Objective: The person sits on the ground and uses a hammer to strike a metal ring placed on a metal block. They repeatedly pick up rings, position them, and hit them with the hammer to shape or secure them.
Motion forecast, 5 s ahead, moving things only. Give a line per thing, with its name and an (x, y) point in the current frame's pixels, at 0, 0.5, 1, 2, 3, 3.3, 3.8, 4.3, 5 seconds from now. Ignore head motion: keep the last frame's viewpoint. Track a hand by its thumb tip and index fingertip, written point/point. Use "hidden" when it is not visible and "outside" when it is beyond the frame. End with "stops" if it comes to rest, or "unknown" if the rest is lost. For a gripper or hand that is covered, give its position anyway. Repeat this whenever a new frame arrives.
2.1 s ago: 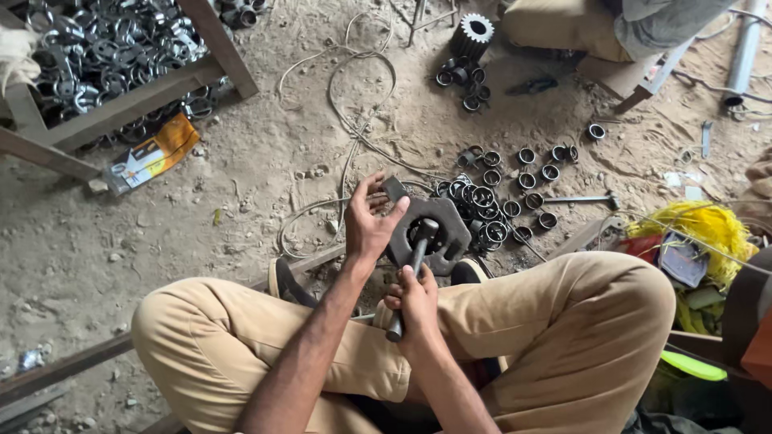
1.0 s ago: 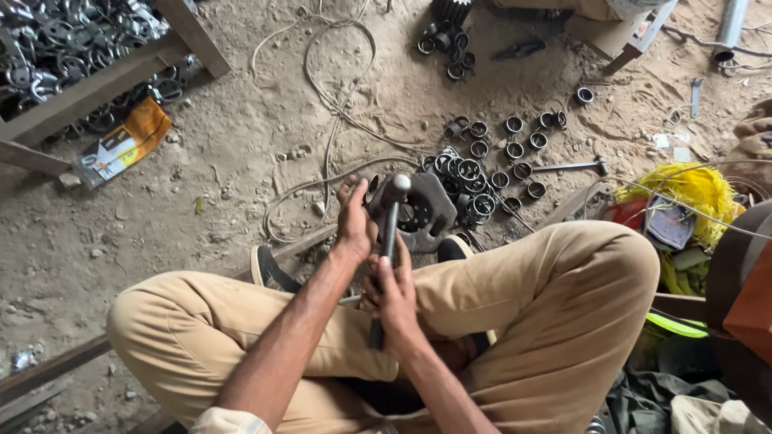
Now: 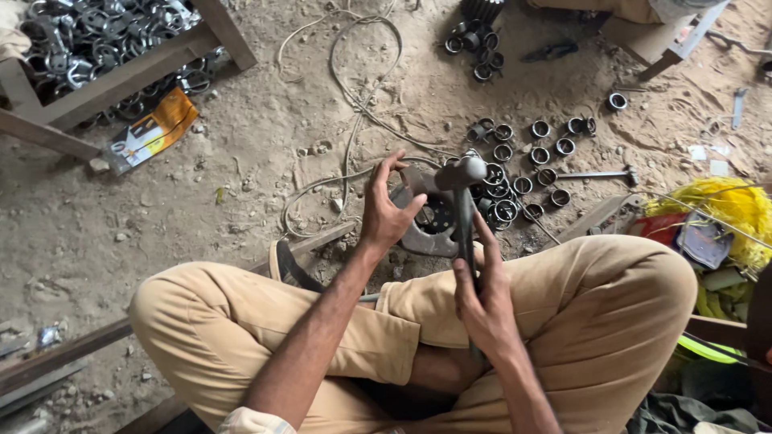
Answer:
metal hammer: (466, 241) (451, 232) (471, 235) (456, 232) (451, 229) (464, 230) (478, 228) (472, 230) (443, 229)
wide metal ring band: (405, 190) (415, 188) (412, 181) (416, 182) (417, 182) (406, 169) (399, 162) (400, 167) (412, 182)
left hand: (426, 196)/(398, 148) (426, 207)/(400, 157) (427, 196)/(404, 158) (427, 202)/(410, 167) (429, 200)/(412, 165) (420, 186)/(400, 153) (417, 176)/(379, 142) (419, 179)/(390, 146) (424, 199)/(393, 158)
right hand: (456, 262)/(475, 219) (447, 250)/(460, 200) (466, 246)/(487, 206) (450, 248)/(468, 203) (441, 246)/(453, 200) (454, 246)/(481, 204) (466, 242)/(501, 203) (452, 247)/(491, 206) (437, 249)/(452, 203)

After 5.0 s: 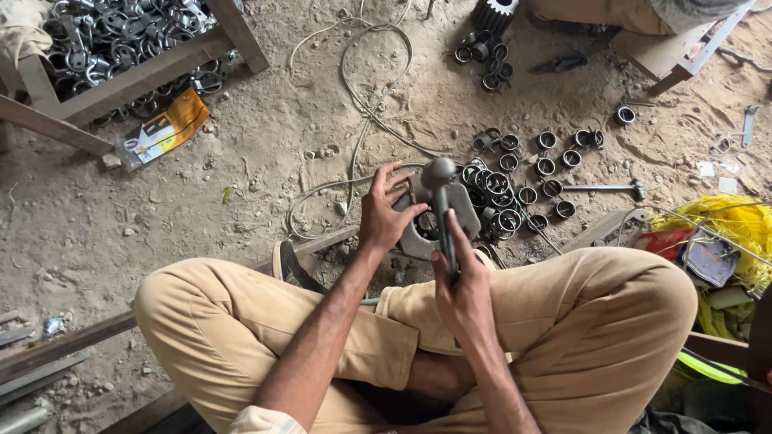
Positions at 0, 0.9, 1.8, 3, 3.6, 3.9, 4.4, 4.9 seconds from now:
metal hammer: (445, 236) (453, 230) (464, 242) (463, 241) (467, 247) (458, 243) (426, 240) (442, 236)
wide metal ring band: (416, 188) (419, 191) (369, 199) (378, 181) (412, 173) (416, 189) (400, 193) (418, 191)
left hand: (427, 206)/(398, 164) (423, 206)/(402, 167) (353, 186)/(384, 186) (399, 182)/(373, 153) (427, 188)/(396, 149) (420, 202)/(405, 168) (411, 214)/(384, 167) (423, 211)/(391, 161)
right hand: (439, 256)/(455, 210) (444, 244)/(466, 200) (461, 242)/(479, 212) (458, 240)/(471, 209) (460, 245)/(477, 215) (447, 247)/(469, 208) (420, 264)/(436, 219) (439, 256)/(452, 211)

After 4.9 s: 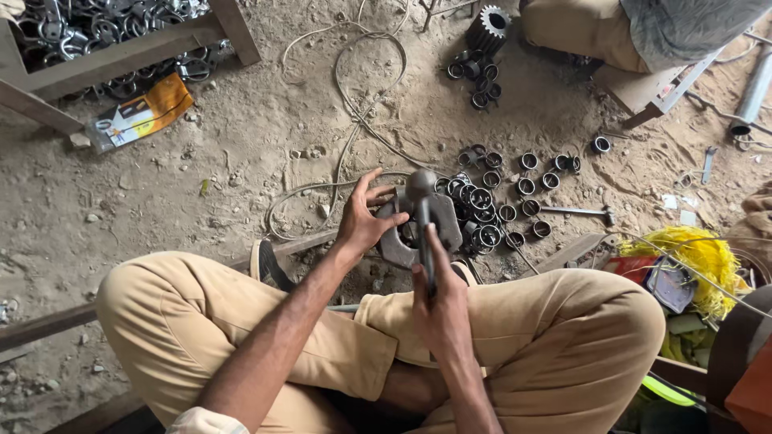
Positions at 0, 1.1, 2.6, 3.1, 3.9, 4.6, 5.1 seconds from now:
metal hammer: (426, 247) (441, 246) (405, 282) (413, 287) stops
wide metal ring band: (403, 200) (409, 202) (328, 198) (304, 182) (308, 181) (300, 174) (295, 171)
left hand: (406, 220)/(379, 168) (411, 224)/(391, 171) (333, 178)/(330, 186) (308, 166)/(305, 170) (308, 166)/(303, 171) (299, 159)/(294, 166) (294, 156)/(288, 163)
right hand: (421, 266)/(437, 223) (432, 258)/(454, 218) (388, 292)/(404, 262) (434, 409)/(432, 358) (475, 429)/(487, 402) (518, 431)/(510, 431) outside

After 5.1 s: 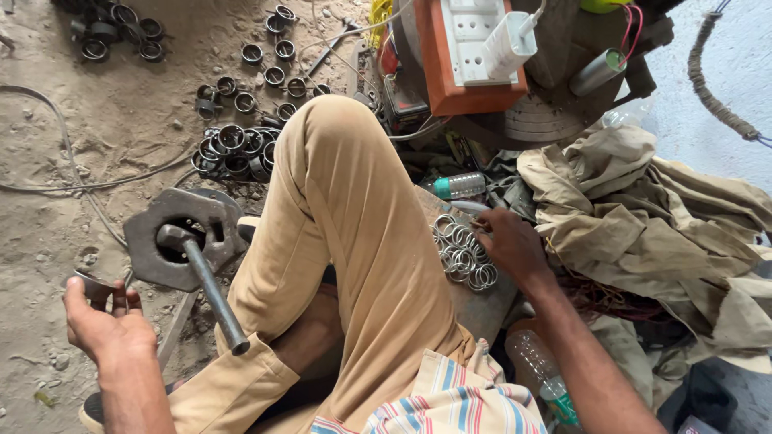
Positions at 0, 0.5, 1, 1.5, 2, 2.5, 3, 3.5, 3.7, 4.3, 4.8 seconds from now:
wide metal ring band: (95, 287) (98, 284) (99, 281) (104, 278) (103, 272) (125, 250) (173, 205) (204, 206) (204, 211) (172, 219) (172, 221)
thin silver ring with pin: hidden hidden (489, 246) (492, 247) (470, 195) (162, 208) (197, 189) (212, 193) (202, 202) (171, 228) (171, 230)
left hand: (70, 282)/(82, 288) (73, 281)/(81, 288) (76, 278)/(86, 283) (81, 275)/(88, 278) (87, 279)/(96, 270) (110, 265)/(113, 242) (188, 217)/(160, 188) (202, 217)/(188, 190) (200, 217)/(188, 196) (174, 222)/(161, 216) (173, 223)/(163, 217)
right hand: (477, 232)/(480, 219) (494, 247)/(492, 235) (498, 246)/(497, 236) (503, 244)/(503, 233) (487, 204)/(485, 193) (201, 200)/(185, 181) (208, 183)/(207, 177) (214, 191)/(208, 183) (214, 194)/(207, 176) (205, 217)/(184, 210) (208, 212)/(190, 205)

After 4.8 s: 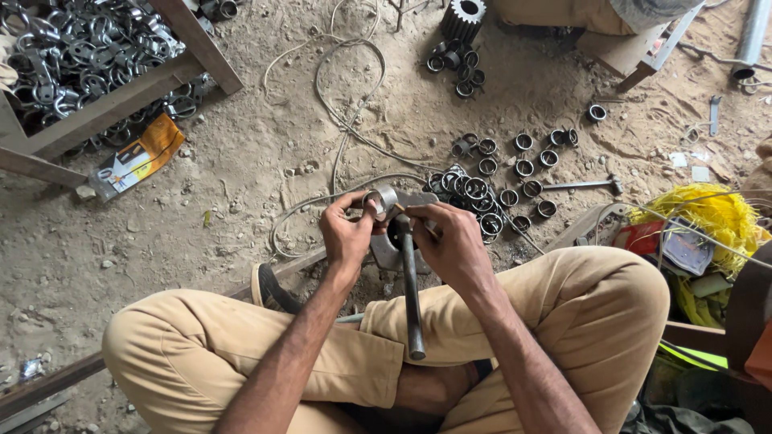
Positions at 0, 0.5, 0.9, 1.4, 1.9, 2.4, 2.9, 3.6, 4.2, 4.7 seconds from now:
left hand: (374, 201)/(372, 192) (370, 201)/(368, 190) (373, 202)/(374, 188) (382, 201)/(379, 190) (383, 202)/(380, 193) stops

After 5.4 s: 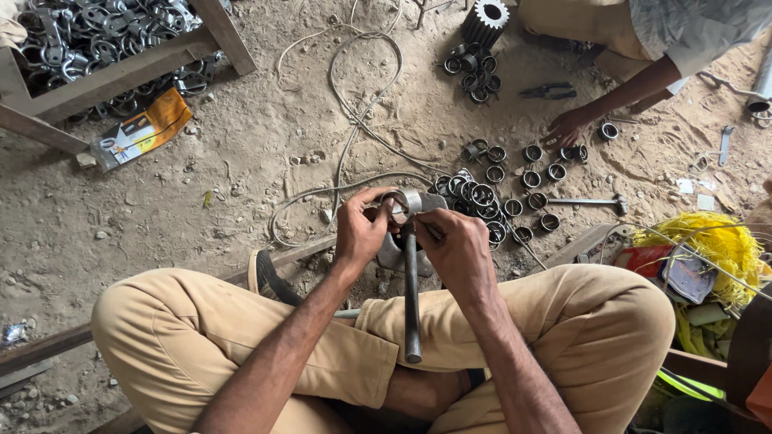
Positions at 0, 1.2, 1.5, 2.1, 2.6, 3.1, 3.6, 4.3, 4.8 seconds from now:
wide metal ring band: (404, 204) (404, 204) (404, 203) (391, 192) (408, 190) (401, 199) (391, 201) stops
thin silver ring with pin: (396, 209) (397, 208) (397, 208) (383, 198) (399, 196) hidden hidden hidden hidden
left hand: (391, 204)/(394, 192) (393, 201)/(398, 191) (394, 203)/(397, 192) (377, 192)/(377, 178) (376, 203)/(387, 173) (381, 191)/(382, 185) (370, 187)/(372, 183) (371, 203)/(372, 192) (370, 198)/(369, 203)
right hand: (416, 225)/(419, 217) (413, 223)/(416, 216) (415, 222)/(416, 213) (418, 219)/(418, 208) (429, 212)/(428, 204) (426, 212)/(422, 205) (400, 229)/(409, 212) (422, 213)/(423, 201) (421, 206)/(418, 211)

